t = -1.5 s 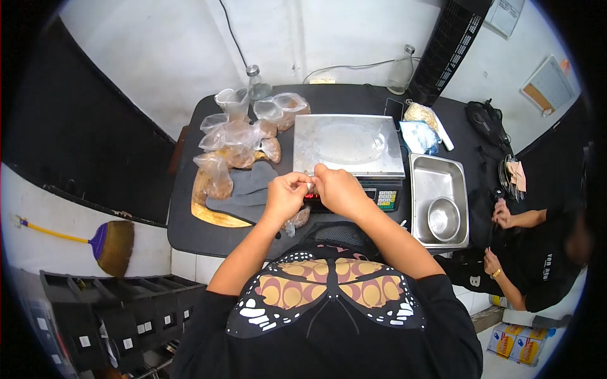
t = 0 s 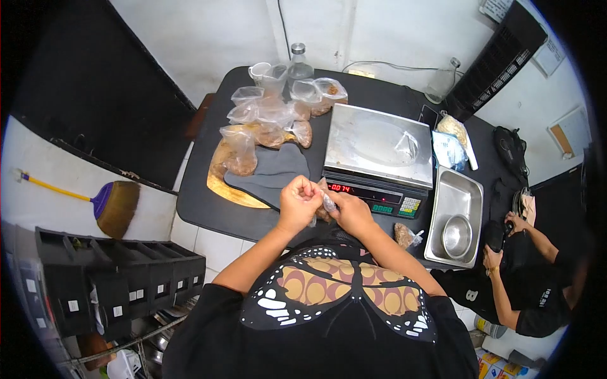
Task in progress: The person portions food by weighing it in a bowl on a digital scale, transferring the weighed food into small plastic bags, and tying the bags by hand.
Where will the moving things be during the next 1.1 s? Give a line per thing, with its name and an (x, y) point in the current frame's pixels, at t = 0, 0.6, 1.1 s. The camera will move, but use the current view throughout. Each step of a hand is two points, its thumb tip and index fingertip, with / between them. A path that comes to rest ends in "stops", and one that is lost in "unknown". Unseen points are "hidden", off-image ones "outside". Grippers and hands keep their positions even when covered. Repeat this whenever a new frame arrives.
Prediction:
left hand: (321, 193)/(310, 194) (319, 157)/(322, 140) (331, 100)/(327, 95)
right hand: (329, 210)/(326, 193) (374, 195)/(366, 205) (372, 206)/(361, 210)

